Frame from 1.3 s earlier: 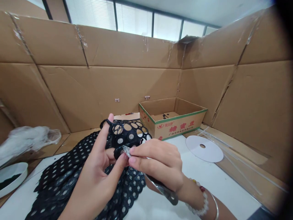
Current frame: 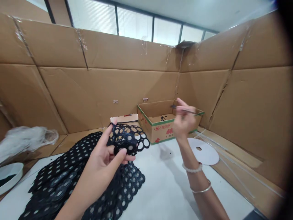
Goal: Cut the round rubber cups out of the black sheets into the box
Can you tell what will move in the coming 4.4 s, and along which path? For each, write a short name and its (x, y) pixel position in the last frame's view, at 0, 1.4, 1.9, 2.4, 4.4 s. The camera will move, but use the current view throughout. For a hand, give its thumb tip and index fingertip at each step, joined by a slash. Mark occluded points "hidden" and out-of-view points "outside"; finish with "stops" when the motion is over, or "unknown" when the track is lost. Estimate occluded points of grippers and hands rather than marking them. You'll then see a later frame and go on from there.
metal tweezers: (184, 109) (150, 184) (150, 181) hidden (152, 187)
black perforated rubber sheet: (129, 138) (125, 141) (124, 147) (133, 148) (124, 142)
left hand: (129, 146)/(112, 125) (130, 157)/(101, 131) (133, 158)/(102, 130) (130, 158)/(112, 129) (127, 151)/(110, 126)
right hand: (182, 110)/(182, 111) (135, 160)/(138, 172) (143, 162)/(139, 166) unknown

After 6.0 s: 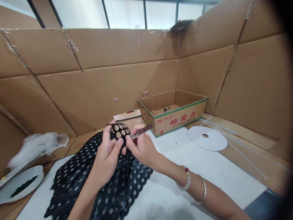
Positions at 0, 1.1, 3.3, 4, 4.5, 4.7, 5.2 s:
metal tweezers: (140, 132) (156, 117) (159, 148) (135, 142) (137, 136) (138, 132) (148, 129)
black perforated rubber sheet: (120, 133) (126, 136) (89, 204) (117, 152) (124, 152) (126, 154) (133, 163)
left hand: (124, 137)/(115, 121) (122, 137)/(118, 120) (110, 217)/(101, 202) (124, 144)/(120, 152) (133, 150)/(127, 154) (130, 148)/(127, 150) (123, 141)/(125, 139)
right hand: (127, 137)/(130, 137) (146, 117)/(155, 117) (159, 146)/(162, 156) (121, 144)/(124, 144) (125, 137)/(127, 139) (125, 131)/(130, 136) (135, 122)/(138, 129)

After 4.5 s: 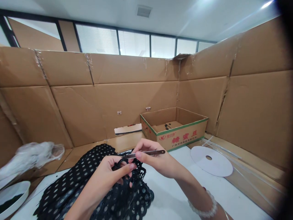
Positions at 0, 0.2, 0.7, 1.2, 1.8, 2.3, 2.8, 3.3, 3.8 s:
metal tweezers: (146, 153) (148, 150) (158, 147) (159, 174) (153, 176) (138, 177) (137, 170) (148, 160) (158, 133)
black perforated rubber sheet: (132, 171) (134, 173) (143, 185) (135, 192) (135, 193) (133, 192) (130, 173) (143, 179) (145, 172)
left hand: (140, 169)/(133, 173) (138, 167)/(134, 168) (134, 159)/(132, 156) (130, 155)/(124, 156) (127, 156)/(123, 153) (126, 154)/(122, 141) (129, 155)/(127, 139) (135, 154)/(130, 140) (139, 154)/(137, 139)
right hand: (135, 154)/(136, 156) (136, 148)/(138, 153) (147, 140)/(148, 147) (144, 173)/(144, 168) (141, 173)/(139, 174) (135, 166)/(132, 172) (133, 159)/(130, 162) (138, 153)/(135, 154) (146, 136)/(150, 137)

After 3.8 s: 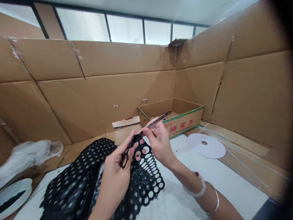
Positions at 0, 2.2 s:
metal tweezers: (155, 122) (177, 113)
black perforated rubber sheet: (143, 160) (105, 154)
left hand: (136, 144)/(134, 130) (111, 148)/(104, 141)
right hand: (142, 126)/(146, 127) (163, 108)/(159, 106)

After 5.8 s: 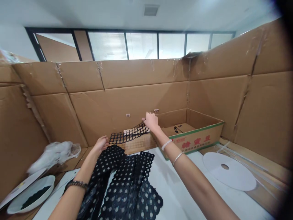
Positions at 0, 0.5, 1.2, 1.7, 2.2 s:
metal tweezers: (147, 117) (151, 133) (161, 142) (166, 140) (171, 137)
black perforated rubber sheet: (130, 134) (135, 147) stops
stack of black dotted sheets: (100, 174) (88, 193) (90, 191) (88, 194) (87, 196)
left hand: (111, 133)/(110, 133) (112, 164)/(112, 155) (111, 153)/(104, 146) (108, 156)/(103, 151) (104, 160)/(101, 155)
right hand: (144, 117)/(145, 115) (142, 130)/(142, 126) (153, 136)/(151, 136) (157, 134)/(155, 136) (162, 132)/(160, 135)

